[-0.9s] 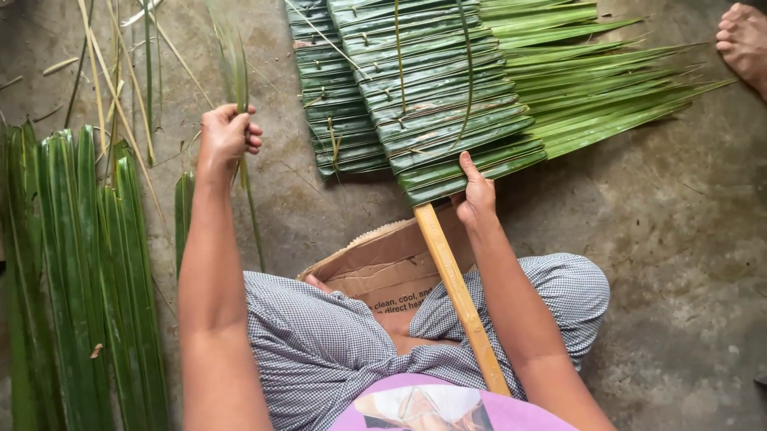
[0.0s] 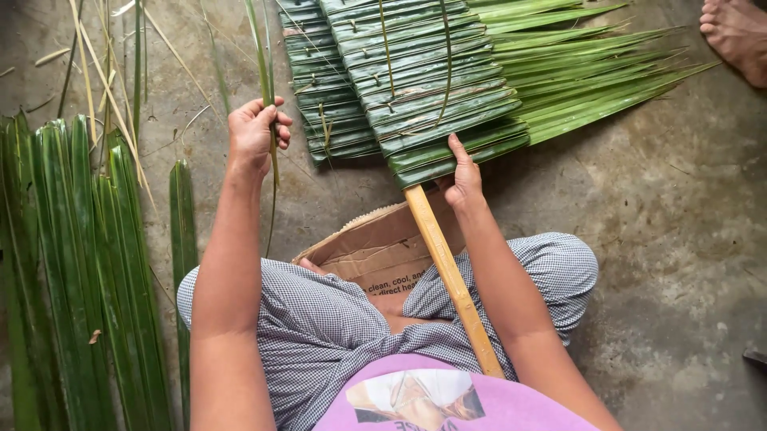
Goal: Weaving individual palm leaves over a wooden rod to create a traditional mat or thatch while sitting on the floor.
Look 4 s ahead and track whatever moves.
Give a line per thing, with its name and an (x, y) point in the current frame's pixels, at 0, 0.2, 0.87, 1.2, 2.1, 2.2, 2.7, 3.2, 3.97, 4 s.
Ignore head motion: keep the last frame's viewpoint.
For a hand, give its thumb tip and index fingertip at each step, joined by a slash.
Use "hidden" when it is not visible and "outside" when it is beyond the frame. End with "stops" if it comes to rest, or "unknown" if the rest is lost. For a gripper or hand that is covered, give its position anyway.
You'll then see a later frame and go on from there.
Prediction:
woven palm leaf panel on wooden rod: (422, 86) (420, 85) (414, 72) (414, 80) (421, 83) (422, 83) (416, 86) stops
thin yellow-green palm strips: (270, 102) (275, 102) (635, 35) (570, 50) outside outside (645, 72) stops
left hand: (270, 105)/(278, 101) (276, 113)/(284, 110) outside (570, 43)/(582, 33) outside outside (691, 170)/(686, 173) (510, 304)/(519, 301) (341, 173)/(352, 184) (341, 173)/(352, 183)
right hand: (453, 135)/(452, 145) (451, 135)/(450, 146) (449, 134)/(442, 141) (451, 138)/(445, 149) (446, 147)/(439, 156) (446, 147)/(439, 157) (442, 146)/(442, 158) stops

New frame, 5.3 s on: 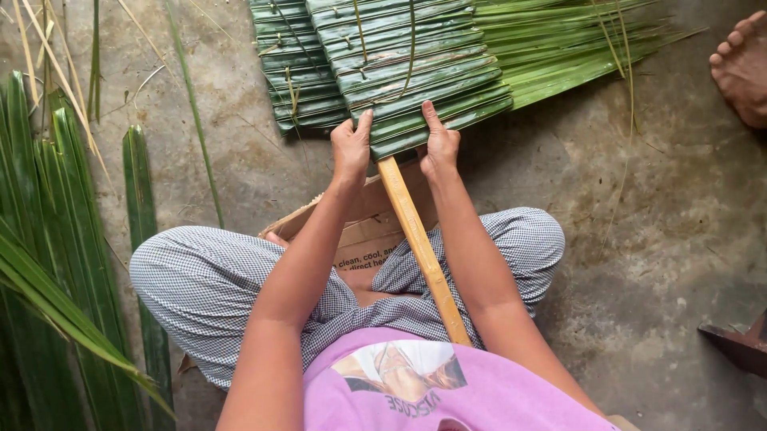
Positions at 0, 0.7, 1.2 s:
left hand: (364, 113)/(370, 128) (384, 109)/(377, 116) (374, 103)/(372, 113)
right hand: (428, 101)/(430, 112) (419, 98)/(427, 108) (414, 91)/(429, 105)

